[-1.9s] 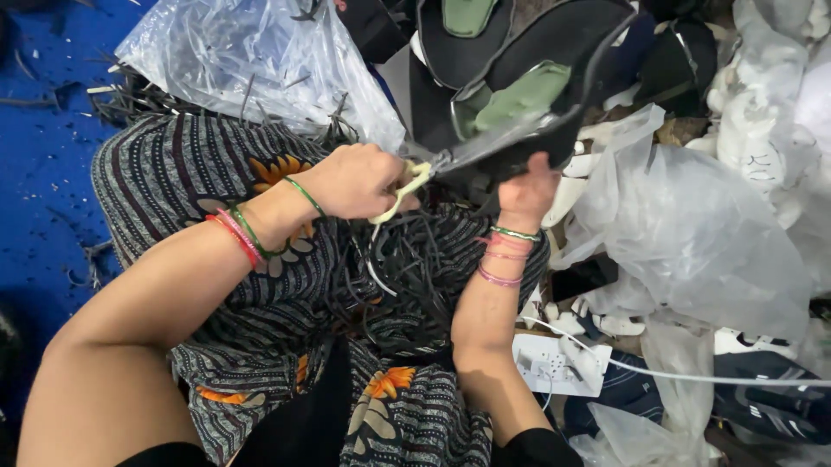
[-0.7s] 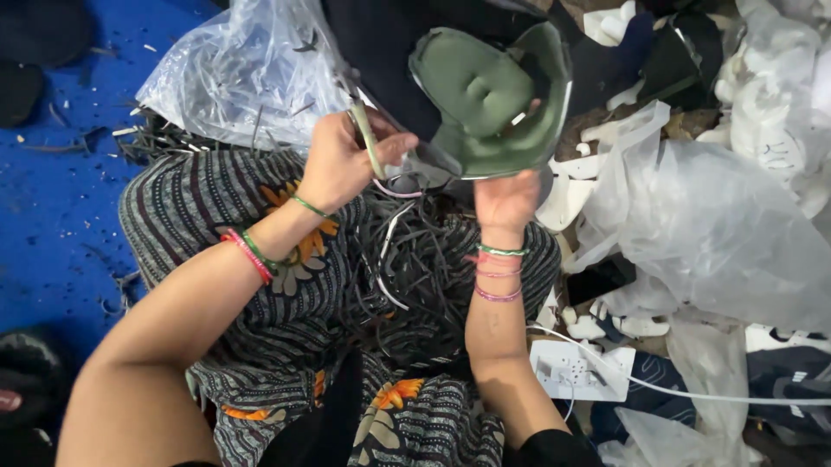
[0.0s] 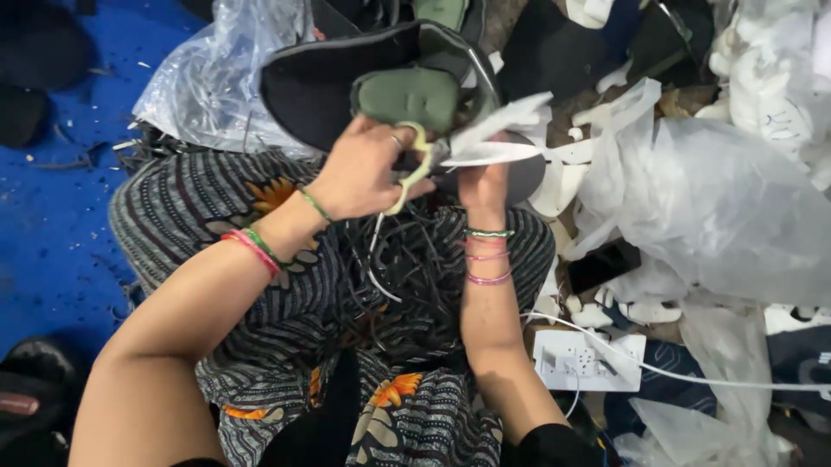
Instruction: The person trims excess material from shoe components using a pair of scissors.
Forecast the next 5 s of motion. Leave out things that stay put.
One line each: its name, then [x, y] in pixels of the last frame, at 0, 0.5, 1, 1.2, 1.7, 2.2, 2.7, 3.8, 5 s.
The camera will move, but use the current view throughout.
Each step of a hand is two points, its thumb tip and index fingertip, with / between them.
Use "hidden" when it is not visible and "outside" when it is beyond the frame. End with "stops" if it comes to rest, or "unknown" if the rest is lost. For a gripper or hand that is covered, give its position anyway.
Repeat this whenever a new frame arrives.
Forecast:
scissors with pale yellow-green handles: [448, 150] [454, 194] [413, 134] [395, 145] [398, 148] [407, 161] [410, 163] [411, 164] [366, 79]
black shoe upper with green lining: [387, 93] [363, 117] [462, 87] [462, 94] [460, 90] [445, 95] [447, 85] [453, 83] [484, 88]
left hand: [427, 189]/[418, 151] [406, 182]/[409, 174] [357, 155]/[365, 128] [340, 156]/[354, 118] [348, 147]/[352, 135] [351, 164]/[349, 154] [357, 167]/[357, 157] [357, 178]/[354, 172] [372, 129]/[333, 113]
right hand: [494, 142]/[488, 115] [447, 140]/[443, 102] [530, 147]/[528, 106] [534, 152]/[536, 111] [536, 152]/[533, 112] [521, 146]/[524, 109] [519, 141]/[521, 106] [522, 133]/[512, 104] [522, 140]/[545, 106]

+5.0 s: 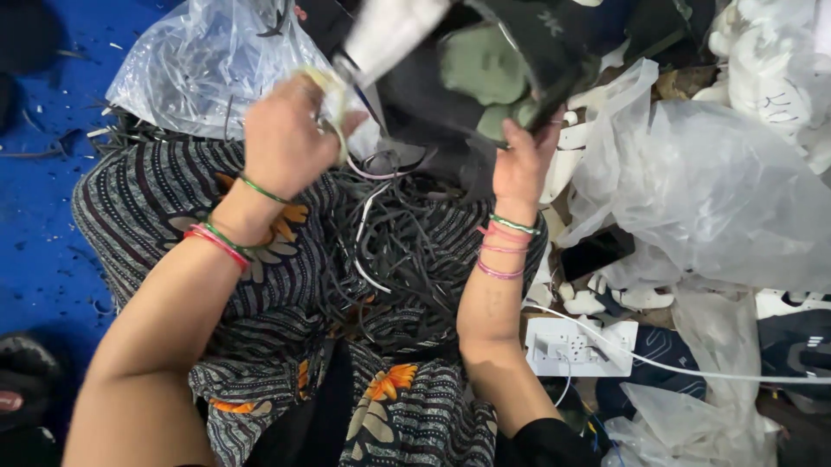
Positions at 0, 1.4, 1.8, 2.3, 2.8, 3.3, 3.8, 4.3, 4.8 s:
scissors with pale yellow-green handles: [353, 65] [391, 146] [401, 146] [408, 159] [406, 160] [405, 141] [359, 70] [387, 100] [390, 114]
black shoe upper with green lining: [478, 71] [484, 79] [481, 75] [476, 76] [468, 74] [474, 70] [490, 70] [426, 91] [514, 102]
left hand: [361, 117]/[321, 101] [332, 145]/[336, 131] [344, 148]/[345, 137] [349, 175]/[348, 169] [352, 182]/[349, 176] [366, 166]/[356, 162] [379, 139]/[377, 147] [394, 165]/[389, 181] [387, 196]/[368, 145]
right hand: [517, 126]/[541, 90] [553, 132]/[538, 101] [543, 128]/[531, 99] [550, 121]/[526, 91] [543, 119]/[519, 90] [549, 119]/[521, 87] [534, 163]/[516, 95] [423, 140]/[447, 105] [514, 134]/[539, 107]

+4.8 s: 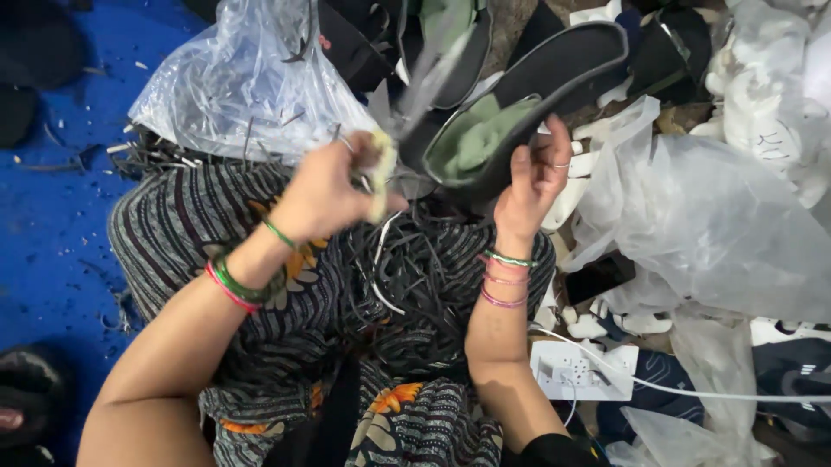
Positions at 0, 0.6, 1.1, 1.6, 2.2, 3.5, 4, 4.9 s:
scissors with pale yellow-green handles: [400, 127] [450, 206] [443, 199] [439, 198] [438, 175] [440, 248] [435, 266] [441, 288]
black shoe upper with green lining: [519, 117] [518, 125] [496, 128] [494, 130] [481, 139] [537, 171] [529, 228] [542, 245]
left hand: [396, 205]/[378, 156] [418, 269]/[435, 247] [417, 257]/[434, 240] [413, 258]/[428, 240] [413, 244]/[430, 223] [428, 319]/[445, 287] [425, 330]/[434, 301] [432, 360]/[446, 329]
right hand: [519, 147]/[544, 122] [523, 147]/[552, 120] [507, 146]/[536, 115] [498, 148]/[528, 116] [469, 162]/[506, 120] [512, 187]/[548, 155] [496, 237]/[547, 210] [516, 249]/[561, 234]

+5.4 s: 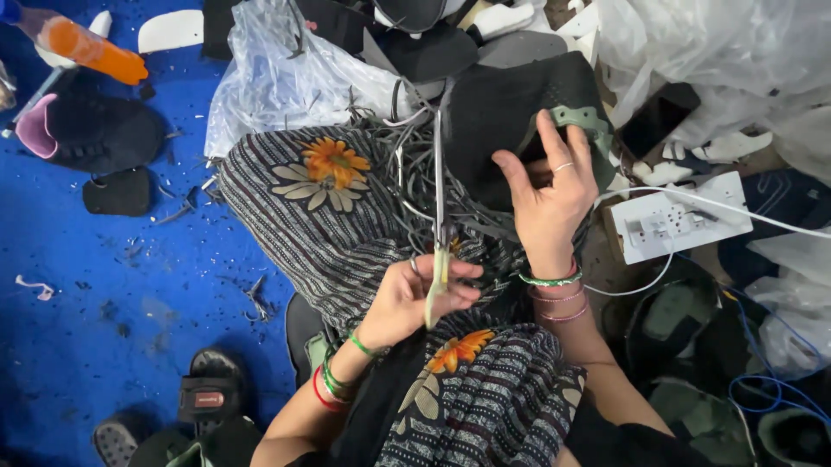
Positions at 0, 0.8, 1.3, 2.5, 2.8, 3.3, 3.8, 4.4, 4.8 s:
scissors with pale yellow-green handles: [440, 231] [419, 249] [437, 260] [438, 252] [422, 249] [386, 213] [383, 167] [399, 261] [405, 275]
black shoe upper with green lining: [522, 127] [509, 117] [489, 128] [512, 110] [511, 112] [496, 130] [459, 213] [487, 222] [479, 230]
left hand: [454, 300]/[469, 269] [429, 321]/[451, 282] [437, 325]/[456, 297] [433, 328]/[456, 297] [421, 321]/[443, 296] [419, 269]/[405, 229] [433, 220]/[414, 205] [398, 315]/[407, 277] [382, 341]/[399, 314]
right hand: [499, 156]/[543, 117] [478, 165]/[518, 122] [480, 157]/[513, 106] [487, 160]/[541, 102] [484, 165]/[535, 108] [476, 164]/[515, 107] [451, 177]/[458, 126] [506, 188]/[501, 161] [481, 206]/[480, 181]

